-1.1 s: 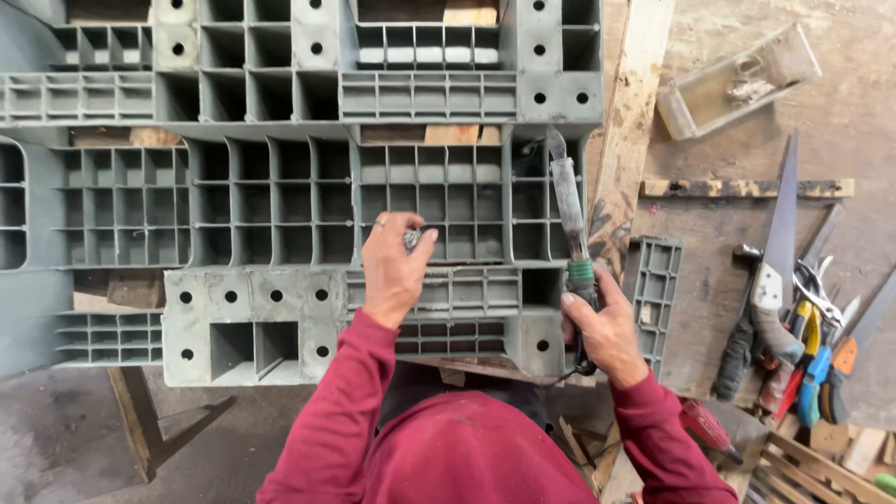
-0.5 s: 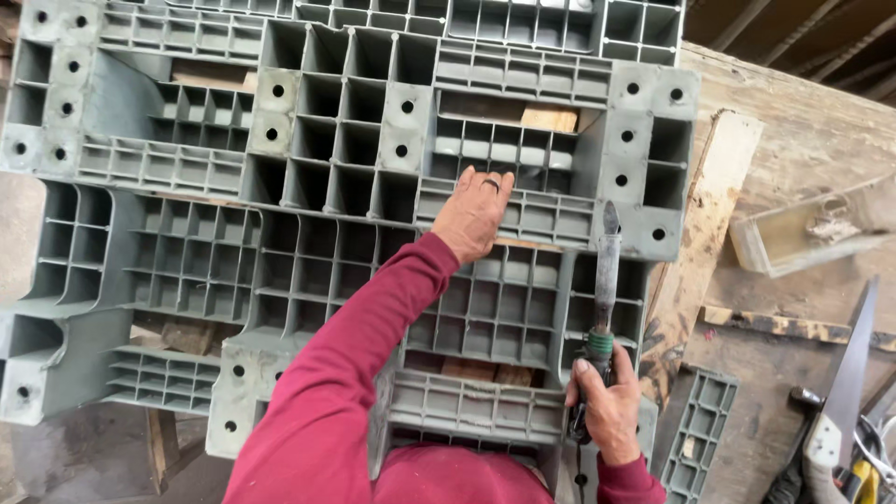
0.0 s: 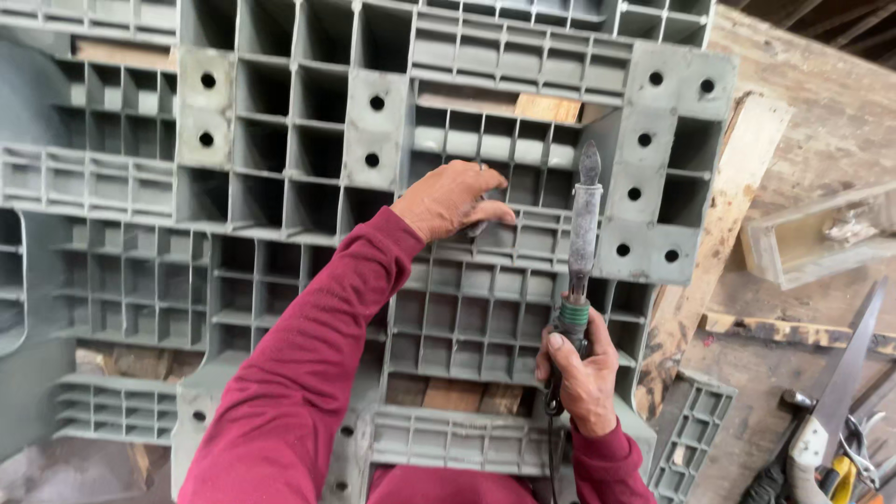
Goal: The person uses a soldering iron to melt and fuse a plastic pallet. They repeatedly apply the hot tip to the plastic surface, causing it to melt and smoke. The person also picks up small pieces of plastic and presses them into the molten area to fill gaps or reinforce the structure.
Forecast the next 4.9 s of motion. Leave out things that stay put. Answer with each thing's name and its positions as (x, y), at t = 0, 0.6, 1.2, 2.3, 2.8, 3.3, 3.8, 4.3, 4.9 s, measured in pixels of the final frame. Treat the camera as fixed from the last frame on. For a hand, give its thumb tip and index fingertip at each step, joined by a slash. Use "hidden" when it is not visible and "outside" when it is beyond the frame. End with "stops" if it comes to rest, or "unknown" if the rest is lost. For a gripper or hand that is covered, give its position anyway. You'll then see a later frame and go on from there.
soldering iron with green and black handle: (578, 280) (598, 257) (625, 237) (599, 284) (597, 260) (475, 316) (502, 293) (637, 372) (663, 341)
small gray crumpled wad: (476, 228) hidden hidden hidden hidden hidden hidden (604, 300) (756, 215)
left hand: (514, 223)/(502, 178) (471, 141)/(482, 79) (503, 161)/(482, 89) (316, 135)/(318, 135) (259, 255)/(249, 232) (267, 233)/(254, 264) (134, 176)/(156, 175) (616, 313)/(625, 275) (784, 218)/(759, 200)
right hand: (552, 335)/(564, 297) (564, 306)/(574, 266) (545, 291)/(554, 251) (494, 294)/(502, 251) (498, 340)/(500, 293) (375, 397)/(379, 348) (445, 396)/(443, 348) (718, 449)/(734, 413) (773, 388)/(800, 374)

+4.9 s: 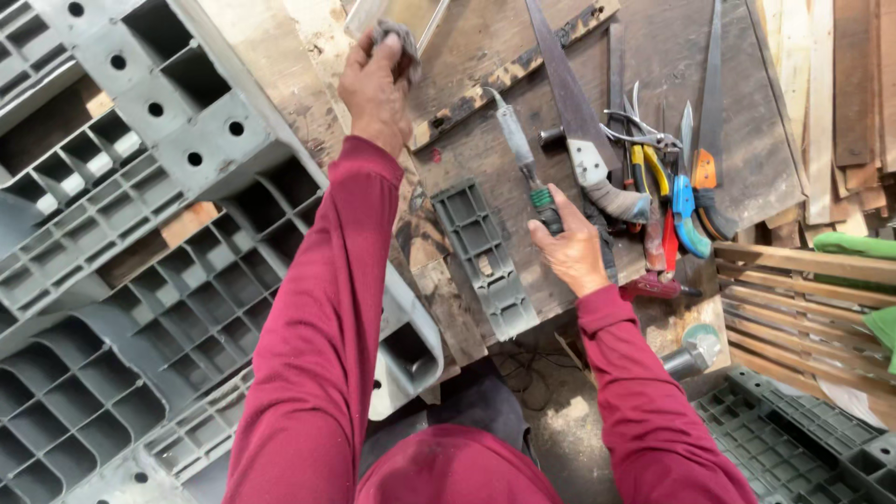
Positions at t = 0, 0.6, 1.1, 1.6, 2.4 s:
soldering iron with green and black handle: (529, 175) (521, 172) (515, 159) stops
small gray crumpled wad: (398, 41) outside hidden hidden hidden
gray ribbed plastic pallet offcut: (483, 259) (483, 259) (515, 203) (491, 291) (107, 491)
left hand: (392, 37)/(375, 27) (495, 233)/(470, 202) (499, 213)/(496, 204) (454, 335)/(462, 317) (125, 468)/(90, 439)
right hand: (531, 221)/(554, 181) (548, 197)/(575, 164) (533, 270)/(547, 248) (499, 357)/(507, 342) outside

